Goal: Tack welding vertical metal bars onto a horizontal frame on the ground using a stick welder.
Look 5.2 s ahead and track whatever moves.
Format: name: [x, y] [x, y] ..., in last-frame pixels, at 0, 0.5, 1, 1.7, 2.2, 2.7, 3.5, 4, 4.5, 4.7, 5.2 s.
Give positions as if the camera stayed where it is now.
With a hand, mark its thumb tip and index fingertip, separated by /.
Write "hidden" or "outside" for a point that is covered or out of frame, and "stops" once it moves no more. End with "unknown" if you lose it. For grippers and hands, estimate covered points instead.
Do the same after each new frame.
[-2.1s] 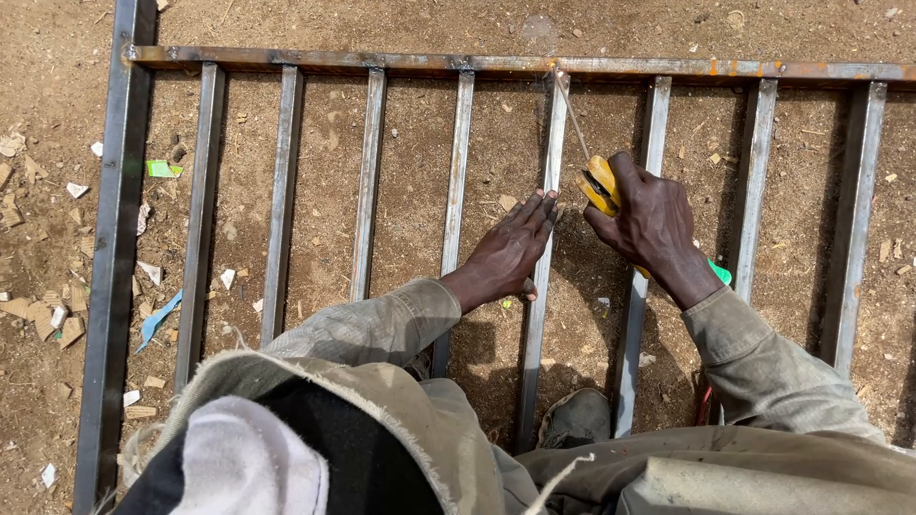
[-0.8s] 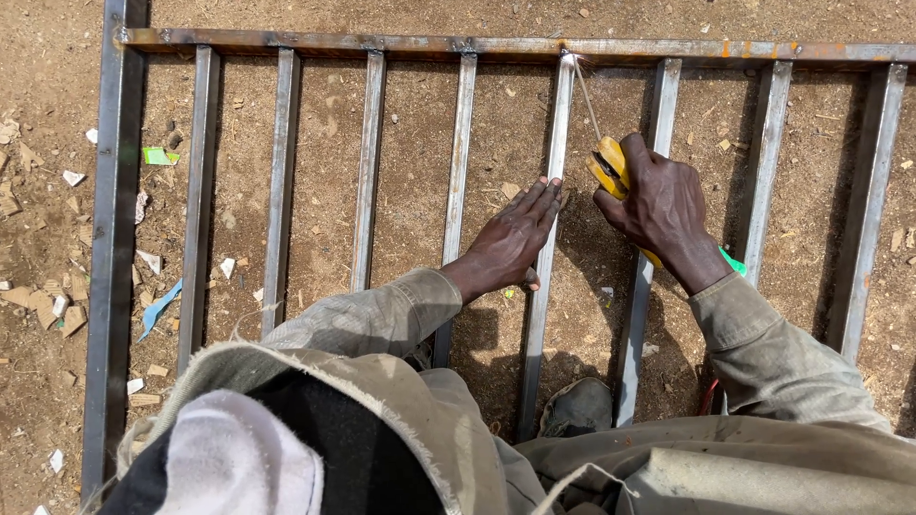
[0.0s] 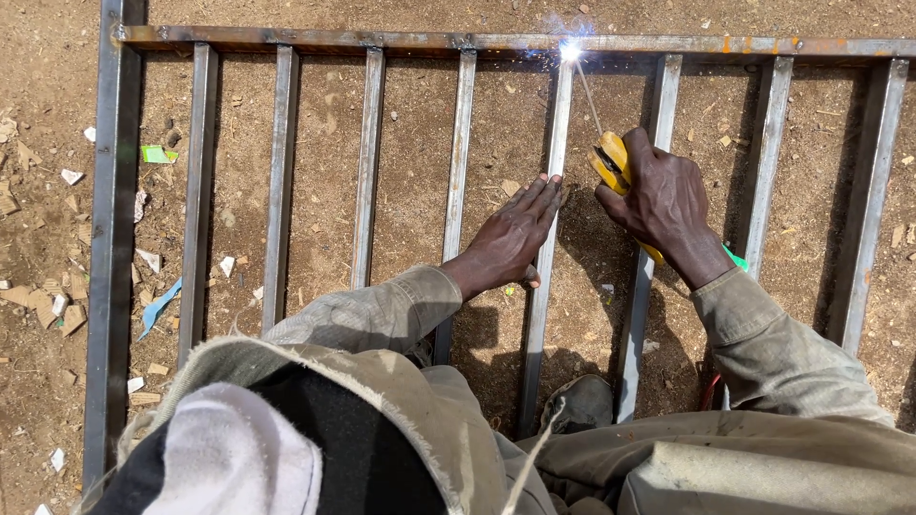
yellow and green electrode holder with welding rod: [618, 172] [616, 169] [676, 166] [692, 166] [693, 168] [704, 168] [786, 169] [785, 164] [796, 165] [788, 164] [796, 163]
right hand: [597, 182]/[628, 154] [598, 183]/[627, 142] [659, 175]/[694, 136] [676, 176]/[717, 143] [675, 182]/[717, 147] [685, 178]/[730, 143] [764, 167]/[813, 142] [766, 167]/[811, 135] [779, 168]/[828, 137] [773, 168]/[819, 137] [772, 167]/[827, 134]

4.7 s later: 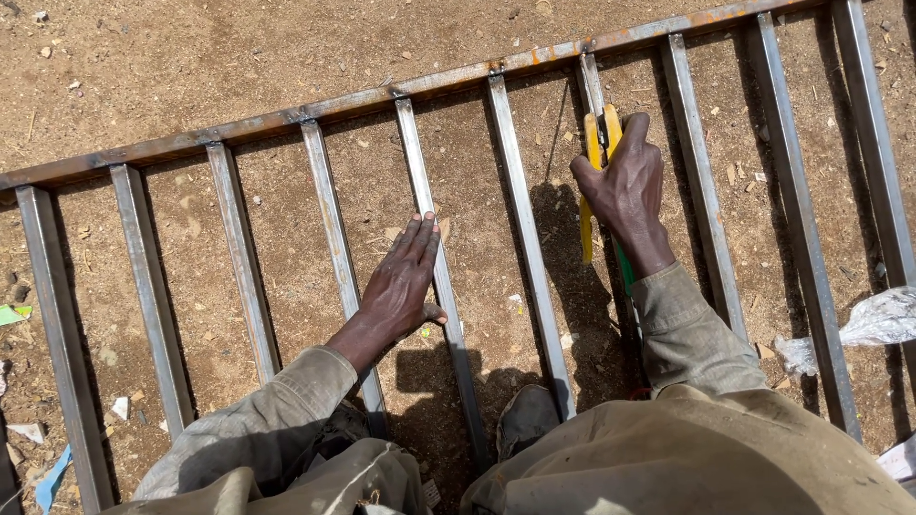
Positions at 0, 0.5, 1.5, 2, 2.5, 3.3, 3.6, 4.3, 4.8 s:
yellow and green electrode holder with welding rod: [603, 154] [607, 153] [607, 151] [607, 152] [661, 190] [598, 151] [593, 152] [598, 149] [606, 149]
right hand: [593, 161]/[615, 126] [591, 161]/[619, 123] [592, 161]/[622, 122] [593, 158]/[621, 123] [667, 132]/[675, 135] [589, 159]/[610, 130] [583, 159]/[604, 131] [587, 155]/[609, 127] [588, 149]/[629, 111]

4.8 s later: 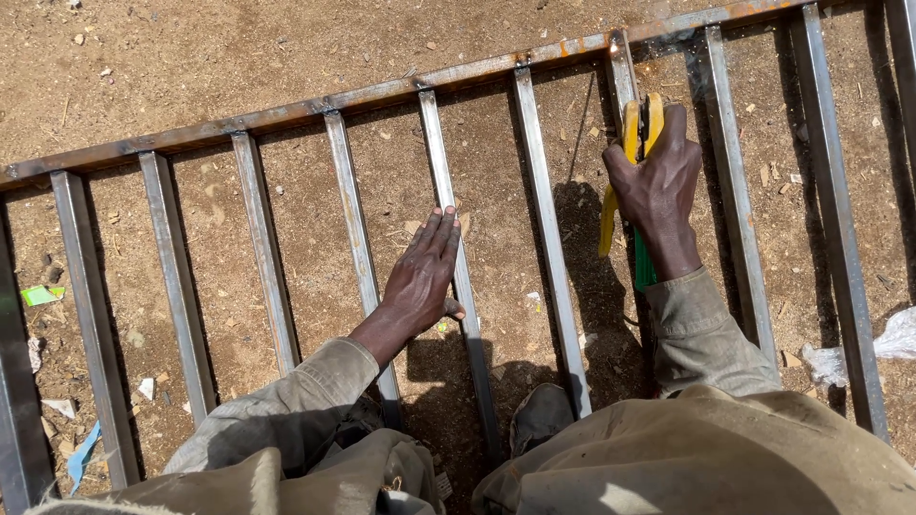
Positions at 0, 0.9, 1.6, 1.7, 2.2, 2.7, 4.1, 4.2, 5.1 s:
yellow and green electrode holder with welding rod: [637, 146] [638, 146] [638, 146] [639, 147] [666, 178] [694, 210] [623, 183] stops
left hand: [467, 320]/[457, 227] [467, 322]/[456, 229] [466, 321]/[456, 228] [466, 323]/[456, 228] [463, 314]/[453, 227] [573, 126]/[523, 109] [566, 187]/[531, 175] stops
right hand: [618, 146]/[663, 108] [623, 151]/[658, 117] [617, 148]/[649, 120] [618, 149]/[651, 120] [657, 125]/[680, 127] [749, 140]/[734, 148] [668, 124]/[660, 139] [678, 126]/[670, 141] [675, 126]/[667, 141]

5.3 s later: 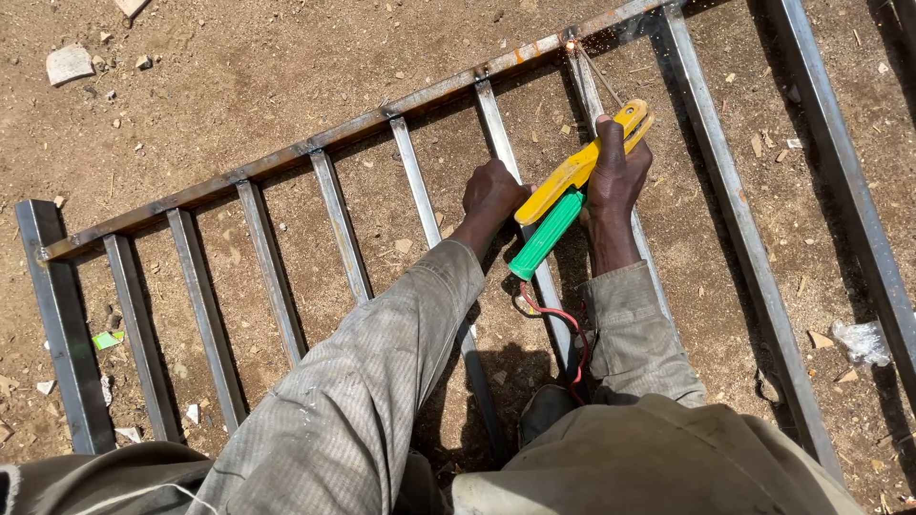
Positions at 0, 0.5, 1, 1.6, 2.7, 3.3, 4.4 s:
yellow and green electrode holder with welding rod: [577, 180] [578, 180] [577, 177] [577, 180] [531, 193] [531, 193] [537, 199]
left hand: [532, 193]/[503, 184] [534, 192]/[503, 185] [534, 190]/[502, 182] [535, 191]/[504, 184] [515, 185]/[499, 178] [512, 194]/[501, 192] [524, 186]/[499, 181]
right hand: [603, 120]/[607, 132] [606, 117]/[609, 131] [604, 115]/[609, 128] [603, 120]/[606, 133] [526, 134]/[536, 152] [531, 133]/[540, 149] [538, 135]/[542, 147]

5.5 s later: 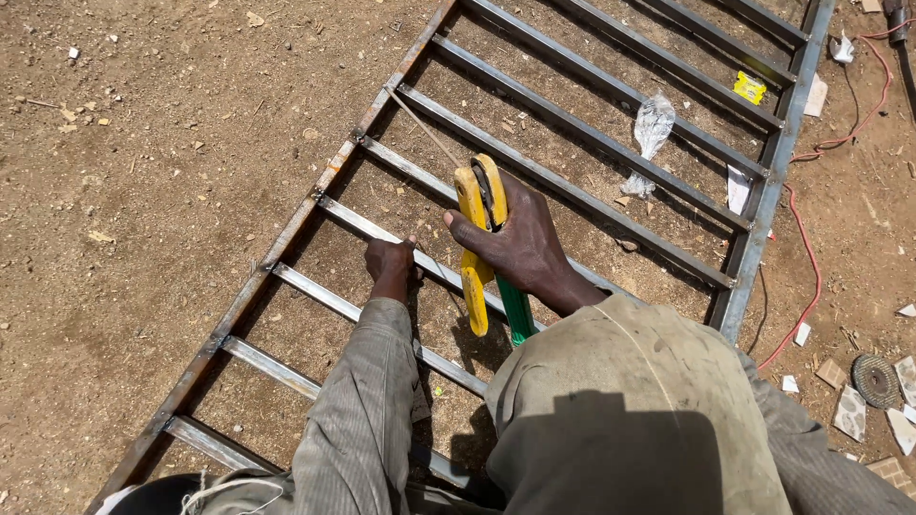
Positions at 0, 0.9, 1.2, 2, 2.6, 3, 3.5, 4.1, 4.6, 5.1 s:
yellow and green electrode holder with welding rod: [487, 236] [571, 144] [547, 105] [550, 67] [558, 56] [506, 94] [479, 114] [505, 93] [501, 125] [479, 165]
short metal rod stub: hidden hidden hidden hidden hidden hidden hidden hidden [386, 129] [364, 143]
left hand: [415, 241]/[391, 250] [421, 240]/[399, 257] [437, 226]/[405, 245] [568, 81]/[559, 82] [574, 70]/[560, 80] [521, 101]/[500, 92] [498, 120]/[485, 131] [491, 101]/[481, 89] [382, 131]/[384, 129] [359, 149]/[362, 145]
right hand: [442, 215]/[469, 210] [524, 134]/[552, 114] [516, 88]/[528, 79] [680, 73]/[684, 60] [642, 56]/[653, 66] [500, 107]/[492, 88] [482, 115]/[479, 109] [489, 69]/[495, 77] [489, 100]/[490, 118] [463, 138]/[462, 152]

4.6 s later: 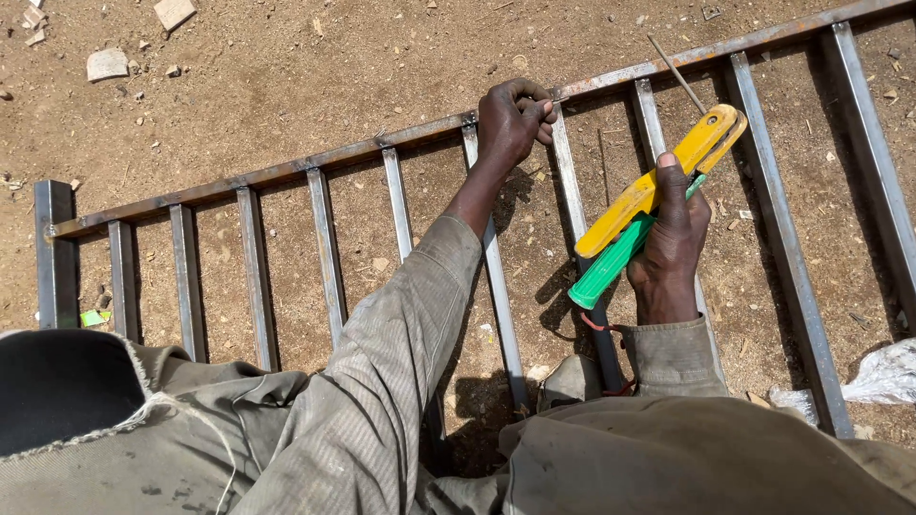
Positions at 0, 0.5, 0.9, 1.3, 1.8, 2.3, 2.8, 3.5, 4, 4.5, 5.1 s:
yellow and green electrode holder with welding rod: [658, 197] [597, 215] [585, 220] [580, 217] [581, 214] [585, 212] [583, 215] [584, 213] [586, 210] [578, 213] [564, 205]
left hand: [549, 101]/[551, 101] [532, 103]/[538, 102] [535, 114]/[536, 117] [536, 113]/[536, 114] [534, 117]/[534, 118] [534, 111]/[532, 111] [527, 116]/[531, 103] [526, 113]/[532, 102] [525, 117]/[529, 106] stops
right hand: [668, 159]/[658, 178] [603, 174]/[596, 187] [582, 176]/[590, 203] [562, 182]/[581, 205] [565, 180]/[585, 203] [569, 179]/[587, 198] [568, 186]/[586, 194] [566, 183]/[589, 191] [572, 182]/[587, 189] [562, 185]/[580, 193] [543, 196]/[585, 188]

